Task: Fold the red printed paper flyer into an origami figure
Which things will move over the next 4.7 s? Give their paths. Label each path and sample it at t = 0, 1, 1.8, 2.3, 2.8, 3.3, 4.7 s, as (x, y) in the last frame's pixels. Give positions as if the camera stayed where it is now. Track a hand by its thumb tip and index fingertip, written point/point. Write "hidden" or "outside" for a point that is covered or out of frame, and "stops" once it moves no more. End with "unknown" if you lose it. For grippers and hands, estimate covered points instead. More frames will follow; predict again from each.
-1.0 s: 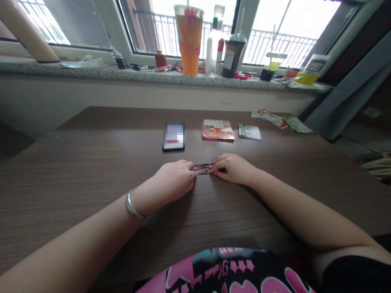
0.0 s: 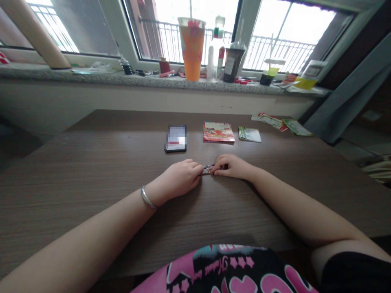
right hand: (214, 174)/(212, 173) (210, 169)/(210, 170) (210, 166)/(210, 167) (210, 170)/(207, 170) (210, 173)/(211, 172) (210, 173)/(212, 173) (218, 168)/(218, 169)

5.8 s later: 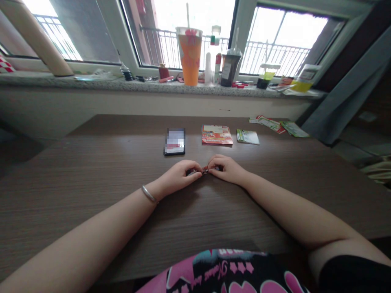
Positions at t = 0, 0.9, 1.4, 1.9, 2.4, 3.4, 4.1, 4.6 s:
left hand: (201, 174)/(202, 174) (200, 174)/(201, 174) (199, 176)/(199, 176) (199, 176)/(200, 177) (198, 177)/(199, 177) (199, 175)/(199, 174) (199, 180)/(202, 173) (200, 183)/(206, 176)
right hand: (210, 171)/(209, 173) (208, 169)/(209, 171) (204, 176)/(204, 173) (205, 176)/(206, 175) (205, 175)/(206, 175) (204, 174)/(206, 174) (208, 174)/(206, 173) (208, 170)/(207, 170)

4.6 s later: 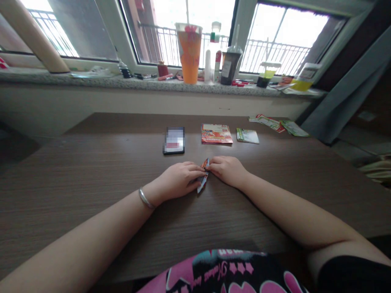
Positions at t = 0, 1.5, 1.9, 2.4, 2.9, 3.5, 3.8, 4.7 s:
left hand: (201, 183)/(207, 176) (201, 183)/(207, 177) (198, 180)/(200, 175) (198, 180)/(201, 176) (198, 180)/(200, 177) (199, 179)/(197, 179) (199, 178)/(196, 177) (196, 177)/(198, 177)
right hand: (209, 170)/(208, 170) (208, 171)/(208, 169) (207, 175)/(204, 174) stops

